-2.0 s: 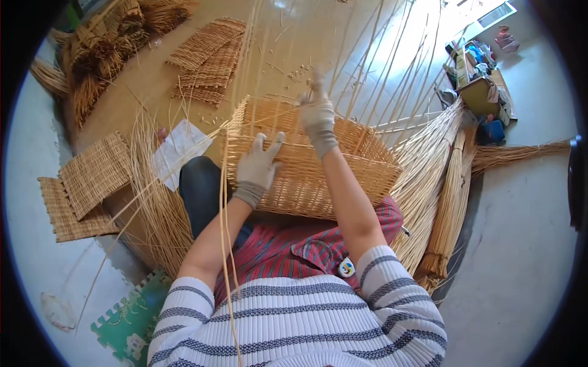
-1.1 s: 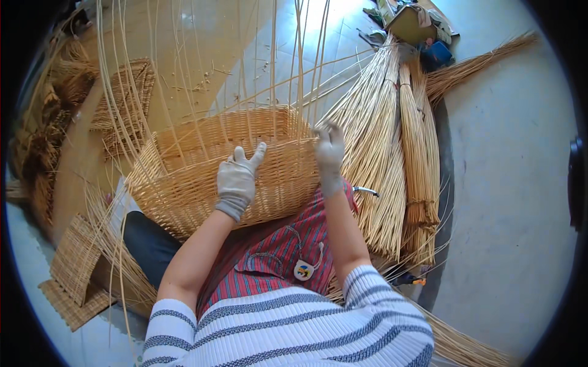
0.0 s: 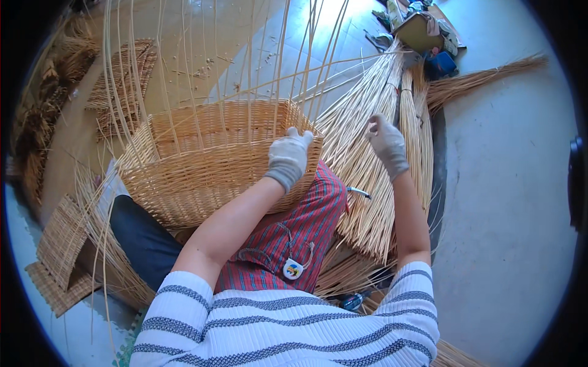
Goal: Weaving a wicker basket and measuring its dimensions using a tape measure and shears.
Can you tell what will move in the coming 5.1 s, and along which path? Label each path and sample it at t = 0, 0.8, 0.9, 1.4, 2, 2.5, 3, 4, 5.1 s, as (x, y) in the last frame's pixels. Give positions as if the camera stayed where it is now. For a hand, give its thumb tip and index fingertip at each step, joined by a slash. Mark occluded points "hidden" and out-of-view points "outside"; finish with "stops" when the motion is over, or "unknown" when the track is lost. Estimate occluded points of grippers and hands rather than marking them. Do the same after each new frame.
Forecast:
woven wicker basket: (223, 165) (215, 161) (209, 160) (217, 158) (217, 162) (218, 161) (218, 162) (202, 161) (212, 160)
long thin wicker strand: hidden (75, 282) (103, 287) (118, 99) (216, 106) (291, 137) (305, 123) hidden hidden
long thin wicker strand: hidden hidden hidden hidden hidden hidden hidden (175, 161) (219, 138)
left hand: (301, 153)/(311, 133) (142, 182)/(129, 174) (144, 190)/(132, 180) (178, 182)/(164, 150) (202, 172)/(198, 142) (241, 159)/(250, 138) (281, 145)/(289, 128) (149, 175)/(134, 154) (182, 169)/(183, 145)
right hand: (369, 130)/(372, 120) (134, 231)/(119, 221) (151, 213)/(138, 207) (168, 103)/(164, 91) (235, 110)/(235, 91) (307, 131)/(311, 124) (308, 123)/(310, 115) (191, 169)/(184, 166) (246, 139)/(241, 126)

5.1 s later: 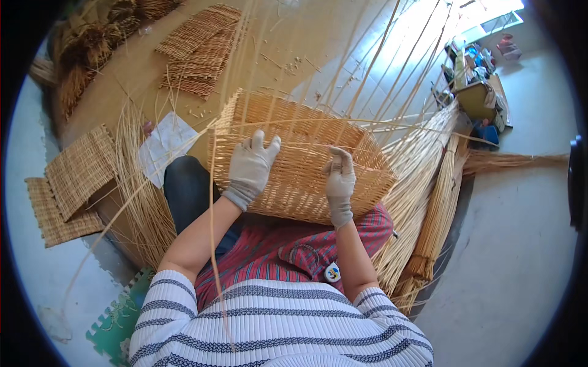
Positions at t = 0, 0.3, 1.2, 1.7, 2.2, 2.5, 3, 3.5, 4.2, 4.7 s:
long thin wicker strand: (312, 144) (290, 135) (322, 151) (363, 158) (380, 170) hidden hidden hidden hidden hidden
long thin wicker strand: (340, 119) (340, 119) (340, 119) (340, 119) (340, 119) (272, 115) (267, 142) (310, 112) (339, 141) (383, 167)
left hand: (264, 157)/(275, 136) (267, 163)/(276, 136) (292, 164)/(300, 138) (333, 176)/(350, 153) (276, 165)/(275, 157) (217, 156)/(214, 130) (222, 153)/(216, 138) (244, 162)/(249, 130) (322, 174)/(336, 152) (352, 179)/(371, 165)
right hand: (336, 155)/(337, 143) (294, 136)/(297, 123) (343, 147)/(342, 142) (373, 153)/(378, 145) (390, 173)/(395, 165) (287, 107)/(288, 100) (299, 148)/(287, 146) (314, 114)/(336, 96) (360, 134)/(383, 119) (401, 163)/(416, 148)

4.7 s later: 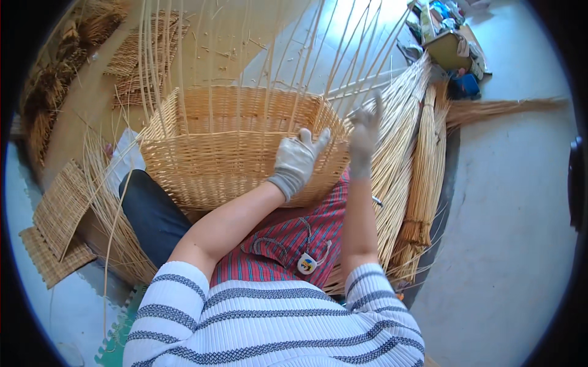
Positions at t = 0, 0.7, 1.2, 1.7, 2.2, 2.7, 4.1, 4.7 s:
woven wicker basket: (243, 150) (223, 147) (230, 143) (226, 144) (239, 145) (231, 148) (223, 147) (238, 148)
long thin wicker strand: hidden (108, 203) (135, 148) (170, 142) (229, 120) (292, 115) hidden hidden
long thin wicker strand: (111, 234) (111, 234) (111, 234) (111, 234) (111, 234) (111, 234) (144, 104) (239, 103)
left hand: (305, 152)/(322, 132) (147, 152)/(141, 153) (166, 139)/(163, 132) (197, 155)/(184, 138) (250, 153)/(252, 124) (285, 153)/(301, 128) (180, 128)/(159, 136) (228, 152)/(229, 125)
right hand: (358, 122)/(372, 102) (154, 193)/(145, 186) (206, 127)/(206, 121) (239, 121)/(240, 113) (278, 106)/(281, 82) (325, 100)/(332, 83) (195, 74)/(205, 44) (261, 90)/(282, 58)

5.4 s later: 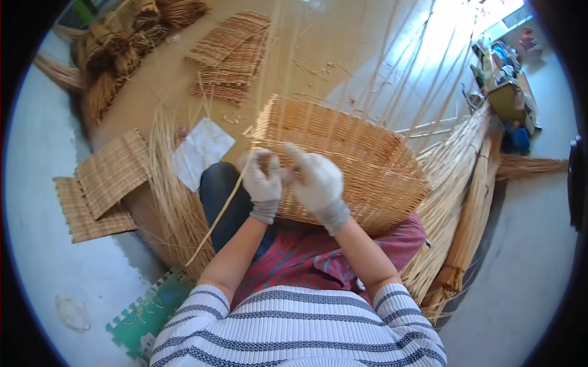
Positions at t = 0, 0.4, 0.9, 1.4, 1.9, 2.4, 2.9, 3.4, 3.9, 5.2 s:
woven wicker basket: (340, 165) (328, 161) (324, 160) (328, 165) (329, 161) (332, 164) (327, 149) stops
small white and blue tape measure: (361, 279) (361, 279) (361, 279) (361, 279) (361, 279) (361, 279) (357, 283) (369, 249) (348, 206) (310, 216)
red-handled shears: hidden hidden hidden hidden hidden hidden hidden (425, 243) (402, 228) (441, 260)
thin wicker strand: (223, 209) (217, 175) (253, 119) (267, 144) (309, 147) hidden hidden hidden hidden hidden
left hand: (290, 164)/(282, 148) (252, 148)/(244, 133) (258, 137)/(258, 132) (256, 140)/(259, 134) (273, 152)/(283, 139) (302, 147)/(311, 126) (300, 112)/(308, 89) (367, 255)/(370, 227) (351, 181)/(354, 188) (309, 187)/(314, 196)
right hand: (297, 161)/(297, 141) (229, 190)/(224, 182) (280, 99)/(290, 73) (291, 152)/(291, 132) (340, 150)/(342, 138) (372, 175)/(373, 158) (351, 288)/(351, 273) (365, 253)/(370, 244) (396, 234)/(406, 228) (432, 260)/(436, 252)

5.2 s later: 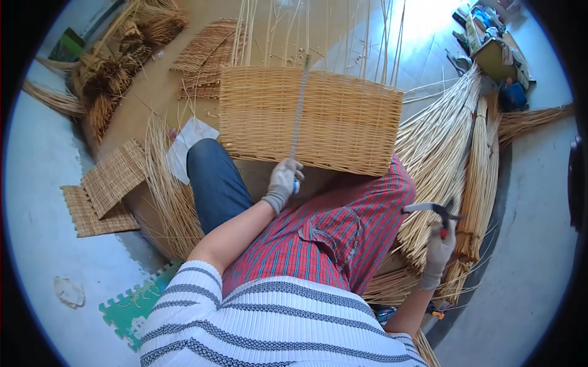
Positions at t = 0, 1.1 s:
small white and blue tape measure: (295, 185) (283, 188)
red-handled shears: (446, 220) (357, 135)
left hand: (292, 158)/(299, 167) (280, 164)/(284, 167)
right hand: (435, 221)/(439, 213) (343, 143)/(346, 144)

